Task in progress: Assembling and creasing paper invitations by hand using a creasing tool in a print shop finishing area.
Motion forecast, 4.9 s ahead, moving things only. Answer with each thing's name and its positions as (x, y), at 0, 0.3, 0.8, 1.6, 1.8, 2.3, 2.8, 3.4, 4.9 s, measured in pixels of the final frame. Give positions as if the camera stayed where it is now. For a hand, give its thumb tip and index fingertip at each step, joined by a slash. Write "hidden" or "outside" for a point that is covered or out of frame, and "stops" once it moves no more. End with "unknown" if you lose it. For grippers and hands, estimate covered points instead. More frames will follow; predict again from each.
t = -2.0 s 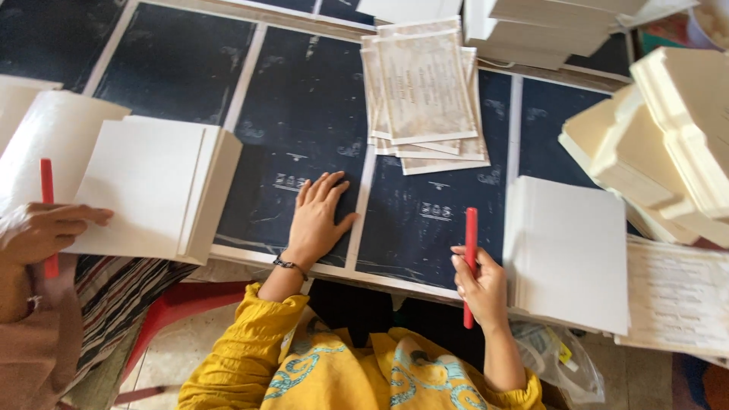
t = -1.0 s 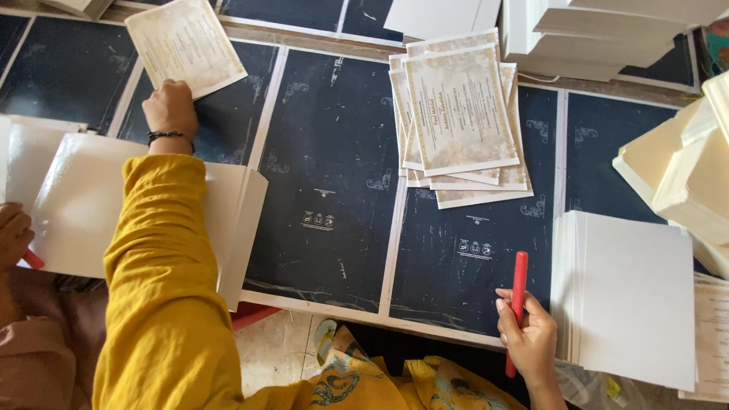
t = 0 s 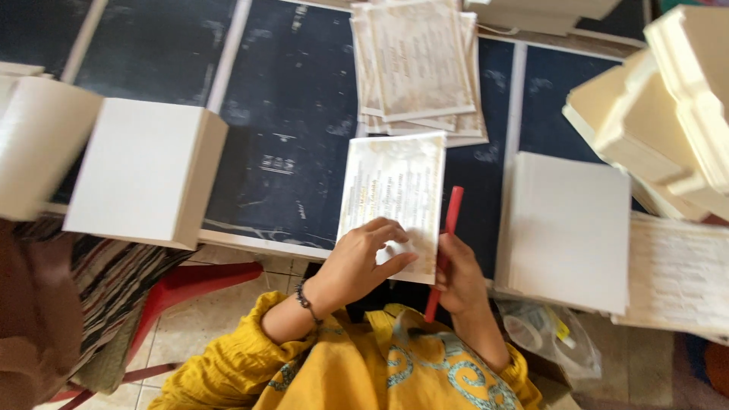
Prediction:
red creasing tool: (444, 253) (447, 264) (448, 259) (572, 239) (645, 266) (694, 283) (649, 263) (510, 254) (468, 230)
folded printed invitation: (393, 207) (394, 215) (393, 223) (363, 208) stops
white card insert sheet: (572, 231) (572, 231) (572, 231) (572, 231) (578, 231) (617, 230) (579, 229) (443, 212) (411, 209)
left hand: (411, 257)/(405, 245) (430, 269)/(414, 258) (405, 259)/(398, 252) (252, 231)/(252, 225) (248, 223)/(252, 219) (310, 223)/(309, 216) (326, 232)/(326, 223) (368, 255)/(374, 236) (354, 258)/(358, 238)
right hand: (442, 235)/(429, 245) (433, 249)/(431, 246) (428, 258)/(431, 249) (541, 246)/(565, 249) (598, 259)/(631, 265) (631, 266)/(678, 282) (602, 257)/(635, 258) (474, 253)/(495, 240) (440, 239)/(461, 237)

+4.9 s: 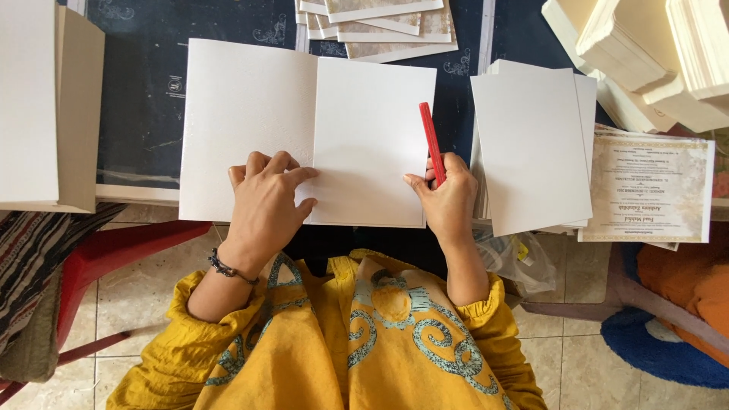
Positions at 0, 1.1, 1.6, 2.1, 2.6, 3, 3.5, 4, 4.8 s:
red creasing tool: (436, 162) (419, 168) (420, 168) (453, 125) (329, 162) (331, 197) (349, 190) (364, 162) (443, 171)
folded printed invitation: (312, 139) (345, 134) (342, 133) (341, 137) (351, 147) (355, 150) (355, 150) (351, 151) (343, 137)
left hand: (308, 206)/(312, 181) (360, 179)/(345, 132) (373, 208)/(371, 147) (375, 219)/(398, 198) (383, 253)/(398, 222) (374, 256)/(387, 236) (302, 175)/(303, 161) (293, 158)/(278, 133) (310, 164)/(294, 126)
right hand: (405, 175)/(429, 170) (390, 186)/(409, 173) (387, 189)/(407, 171) (453, 130)/(454, 110) (310, 162)/(288, 150) (330, 195)/(293, 185) (333, 188)/(334, 191) (355, 160)/(335, 145) (439, 151)/(434, 145)

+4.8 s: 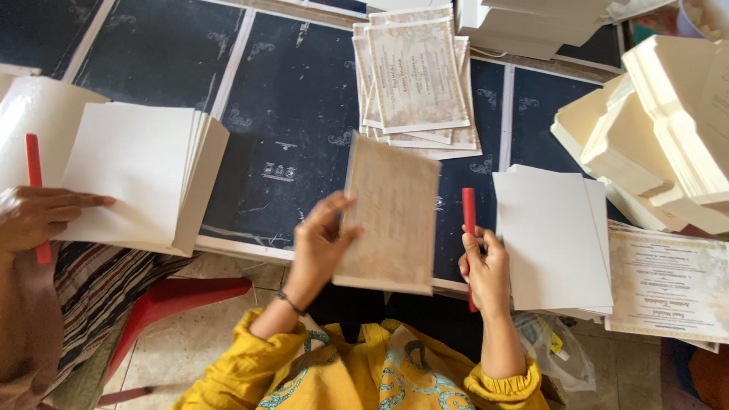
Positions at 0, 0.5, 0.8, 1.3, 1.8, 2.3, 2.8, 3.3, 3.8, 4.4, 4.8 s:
red creasing tool: (470, 249) (472, 249) (472, 252) (484, 235) (467, 246) (451, 247) (452, 245) (464, 248) (447, 278) (464, 275) (469, 271)
folded printed invitation: (387, 214) (420, 89) stops
folded printed invitation: hidden hidden hidden hidden hidden outside outside (396, 201) (383, 217) (397, 226) (364, 218)
left hand: (360, 233)/(352, 203) (390, 122)/(378, 99) (397, 224)/(383, 178) (392, 226)/(377, 186) (381, 243)/(383, 192) (328, 96)/(323, 79) (317, 26)/(289, 3) (337, 238)/(327, 254) (430, 282)/(411, 270) (342, 235)/(344, 229) (257, 256)/(252, 255)
right hand: (466, 232)/(462, 227) (458, 237)/(457, 233) (463, 239)/(456, 239) (482, 219)/(471, 211) (458, 230)/(456, 229) (445, 233)/(446, 238) (446, 232)/(448, 245) (476, 225)/(450, 233) (427, 271)/(425, 263) (446, 281)/(449, 269) (455, 284)/(457, 275)

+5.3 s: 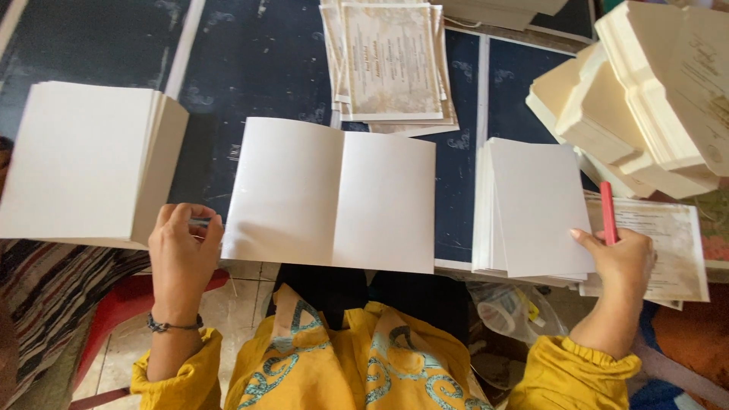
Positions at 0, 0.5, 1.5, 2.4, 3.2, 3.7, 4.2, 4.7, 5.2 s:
red creasing tool: (611, 233) (629, 277) (453, 231) (439, 223) (438, 221) (442, 221) (435, 227) (433, 235) (436, 233)
folded printed invitation: (336, 198) (336, 198) (335, 196) (334, 196) (335, 196) (336, 198) (333, 209) (370, 198) (368, 198)
white card insert sheet: (542, 210) (546, 203) (388, 197) (386, 199) (384, 199) (386, 203) (381, 212) hidden hidden
left hand: (214, 219)/(211, 219) (301, 223)/(306, 210) (330, 248)/(330, 227) (333, 248)/(333, 228) (330, 249)/(333, 229) (355, 288)/(353, 286) (294, 239)/(289, 227) (389, 238)/(379, 190) (369, 271)/(404, 224)
right hand: (573, 231)/(594, 238) (601, 248)/(619, 238) (426, 228)/(437, 223) (420, 234)/(434, 230) (419, 236)/(434, 230) (422, 237)/(437, 217) (414, 243)/(430, 221) (404, 252)/(425, 243) (414, 242)/(425, 236)

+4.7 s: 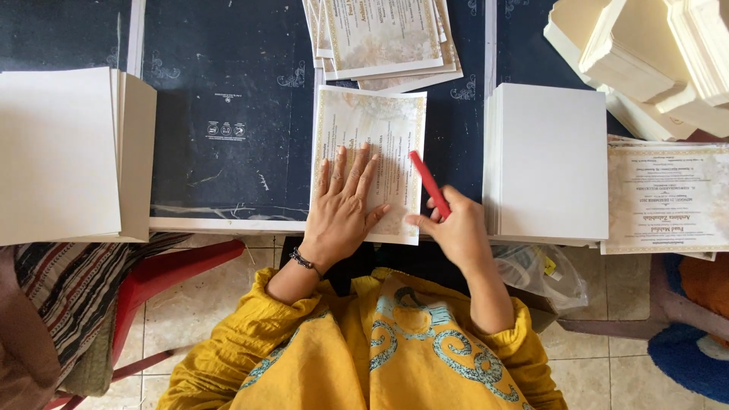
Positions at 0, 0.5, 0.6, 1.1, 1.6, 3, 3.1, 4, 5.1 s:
red creasing tool: (439, 200) (442, 199) (446, 193) (372, 225) (362, 200) (458, 159) stops
folded printed invitation: (368, 165) (366, 164) (366, 165) (381, 173) (378, 178) stops
left hand: (390, 209)/(375, 157) (372, 243)/(405, 192) (378, 239)/(409, 196) (384, 250)/(395, 245) (391, 267)/(415, 249) (458, 168)/(425, 82) (479, 186)/(441, 79) (472, 134)/(445, 42) (463, 260)/(449, 187)
right hand: (408, 221)/(430, 210) (418, 210)/(430, 202) (438, 194)/(440, 189) (343, 226)/(335, 211) (340, 191)/(306, 183) (467, 143)/(462, 140) (469, 147)/(462, 141) (467, 151)/(462, 145) (465, 150)/(457, 147)

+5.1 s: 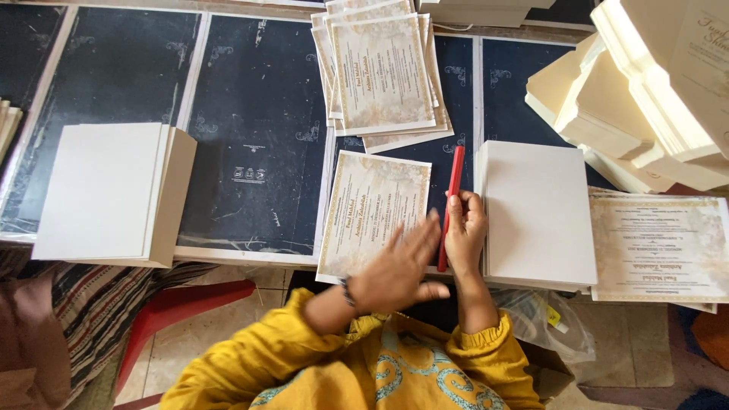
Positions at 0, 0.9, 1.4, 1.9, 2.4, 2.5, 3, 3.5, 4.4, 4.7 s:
red creasing tool: (451, 208) (367, 261) (375, 256) (419, 256) (450, 228) (442, 229) (431, 230) (430, 232) (439, 257) (437, 267)
folded printed invitation: (374, 220) (374, 220) (374, 220) (374, 223) (350, 158) (364, 96) (387, 75) stops
folded printed invitation: hidden hidden outside outside outside outside outside outside (357, 212) (351, 216)
left hand: (453, 298)/(442, 230) (405, 356)/(422, 339) (309, 274)/(310, 261) (339, 224)/(342, 222) (335, 196)/(321, 187) (342, 137)/(331, 126) (303, 22)/(292, 8) outside (380, 265)/(373, 261) (411, 266)/(390, 264)
right hand: (456, 198)/(450, 195) (358, 257)/(337, 244) (369, 252)/(345, 241) (411, 257)/(394, 245) (436, 219)/(448, 214) (424, 224)/(438, 214) (398, 221)/(419, 209) (397, 220)/(419, 211) (417, 237)/(411, 238) (406, 251)/(403, 249)

